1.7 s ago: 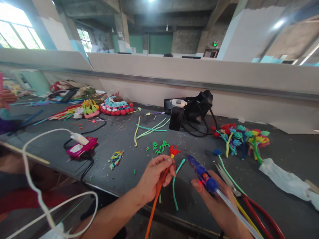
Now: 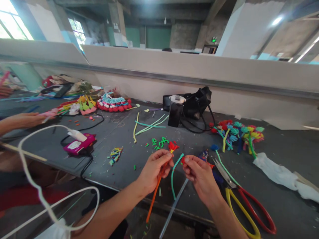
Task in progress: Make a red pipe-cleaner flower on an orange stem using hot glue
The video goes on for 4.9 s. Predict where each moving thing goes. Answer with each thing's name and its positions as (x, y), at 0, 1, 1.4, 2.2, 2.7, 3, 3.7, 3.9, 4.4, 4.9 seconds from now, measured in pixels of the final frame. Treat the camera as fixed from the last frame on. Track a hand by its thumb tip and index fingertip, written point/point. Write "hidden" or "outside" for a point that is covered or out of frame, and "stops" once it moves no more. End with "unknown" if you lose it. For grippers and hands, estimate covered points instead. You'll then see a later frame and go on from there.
red pipe-cleaner flower on orange stem: (160, 178) (163, 185) stops
left hand: (173, 154)/(171, 158) (178, 160)/(174, 163) (178, 162)/(176, 166) (180, 163)/(178, 167) stops
right hand: (185, 158)/(184, 163) (179, 165)/(178, 166) (189, 162)/(188, 163) (187, 162)/(186, 164) (187, 162)/(186, 165) (187, 163)/(186, 164) (188, 164)/(186, 162) stops

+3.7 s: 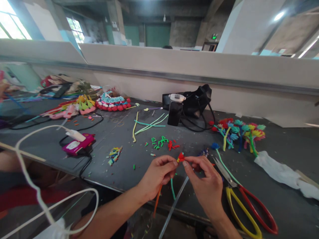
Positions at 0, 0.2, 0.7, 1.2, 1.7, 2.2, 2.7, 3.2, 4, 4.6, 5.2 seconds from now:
red pipe-cleaner flower on orange stem: (161, 187) (161, 187) (161, 187) (161, 187) (160, 188) (160, 187) (161, 189) (161, 187) (157, 180) (155, 180) (159, 185)
left hand: (180, 163)/(177, 167) (181, 163)/(177, 167) (179, 164)/(178, 168) (179, 163)/(178, 168) (179, 165)/(178, 169) (180, 165)/(179, 169) (176, 161)/(177, 166) (179, 163)/(178, 168) (170, 152)/(172, 157) (170, 153)/(171, 158) (176, 158)/(173, 164)
right hand: (187, 163)/(185, 162) (187, 163)/(186, 163) (187, 165)/(184, 162) (187, 165)/(185, 163) (187, 163)/(185, 165) (187, 163)/(186, 166) (191, 164)/(190, 159) (188, 166)/(185, 161) (190, 163)/(187, 160) (175, 164)/(173, 166) (178, 167)/(178, 166)

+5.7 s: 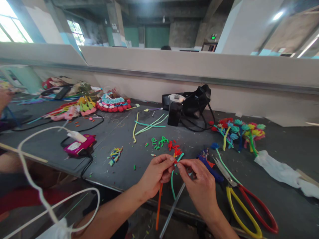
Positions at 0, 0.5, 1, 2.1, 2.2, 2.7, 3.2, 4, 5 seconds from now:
red pipe-cleaner flower on orange stem: (161, 186) (161, 188) (161, 187) (161, 187) (161, 187) (163, 185) (162, 185) (162, 186) (155, 176)
left hand: (175, 158)/(173, 165) (175, 161)/(175, 166) (177, 161)/(176, 168) (178, 164)/(177, 170) (178, 164)/(177, 170) (178, 161)/(179, 167) (177, 160)/(176, 165) (180, 163)/(177, 167) (165, 148)/(167, 151)
right hand: (181, 166)/(180, 167) (187, 164)/(186, 167) (187, 164)/(185, 167) (187, 164)/(186, 168) (186, 164)/(186, 168) (192, 163)/(192, 162) (191, 166)/(191, 165) (189, 167)/(187, 166) (188, 159)/(187, 158)

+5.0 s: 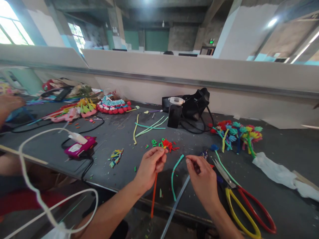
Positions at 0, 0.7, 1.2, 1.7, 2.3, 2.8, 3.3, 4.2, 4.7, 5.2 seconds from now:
blue hot glue gun: (206, 159) (206, 159) (202, 165) (226, 156) (186, 160) (177, 160) (177, 160) (183, 162) (196, 161) (186, 158)
left hand: (165, 149)/(167, 153) (164, 152)/(166, 156) (166, 152)/(168, 155) (165, 152)/(166, 155) (165, 152)/(167, 156) (166, 153)/(168, 157) (167, 153)/(168, 157) (166, 153)/(167, 157) (159, 147)/(160, 149) (162, 149)/(163, 152)
right hand: (188, 160)/(187, 160) (208, 161)/(213, 158) (207, 171)/(210, 162) (221, 159)/(222, 160) (190, 172)/(187, 171) (186, 170)/(185, 175) (186, 171)/(187, 178) (188, 173)/(190, 174) (199, 167)/(204, 165) (182, 146)/(182, 146)

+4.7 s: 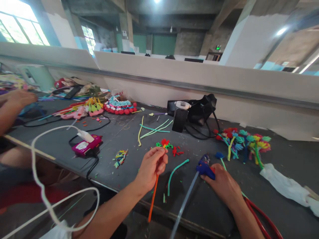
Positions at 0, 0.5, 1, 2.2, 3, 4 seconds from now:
red pipe-cleaner flower on orange stem: (157, 179) (159, 181) (159, 180) (167, 191) stops
small red pipe-cleaner petal: hidden hidden (178, 153) (183, 173) (185, 170) (188, 167)
left hand: (166, 150)/(166, 153) (169, 152)/(170, 155) (170, 154)/(171, 157) (184, 167)/(180, 173) (184, 166)/(180, 173) (185, 168)/(183, 175)
right hand: (204, 173)/(209, 172) (188, 151)/(187, 151) (180, 151)/(181, 154) (188, 176)/(187, 179) (189, 171)/(187, 174) (194, 170)/(192, 171)

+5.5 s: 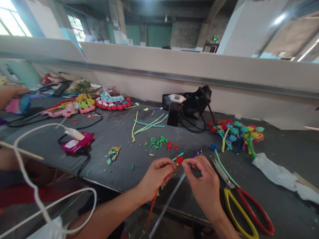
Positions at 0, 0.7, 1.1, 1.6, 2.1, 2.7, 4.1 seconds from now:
red pipe-cleaner flower on orange stem: (158, 190) (159, 185) (159, 187) (158, 189) (158, 191) (154, 178) (162, 186)
left hand: (178, 166)/(176, 171) (175, 162)/(174, 166) (177, 162)/(172, 166) (179, 164)/(176, 167) (180, 166)/(178, 170) (164, 149)/(162, 154) (175, 160)/(172, 163)
right hand: (186, 163)/(185, 167) (189, 163)/(188, 161) (189, 164)/(187, 163) (186, 166)/(185, 163) (187, 166)/(186, 168) (183, 152)/(181, 152) (177, 165)/(174, 167)

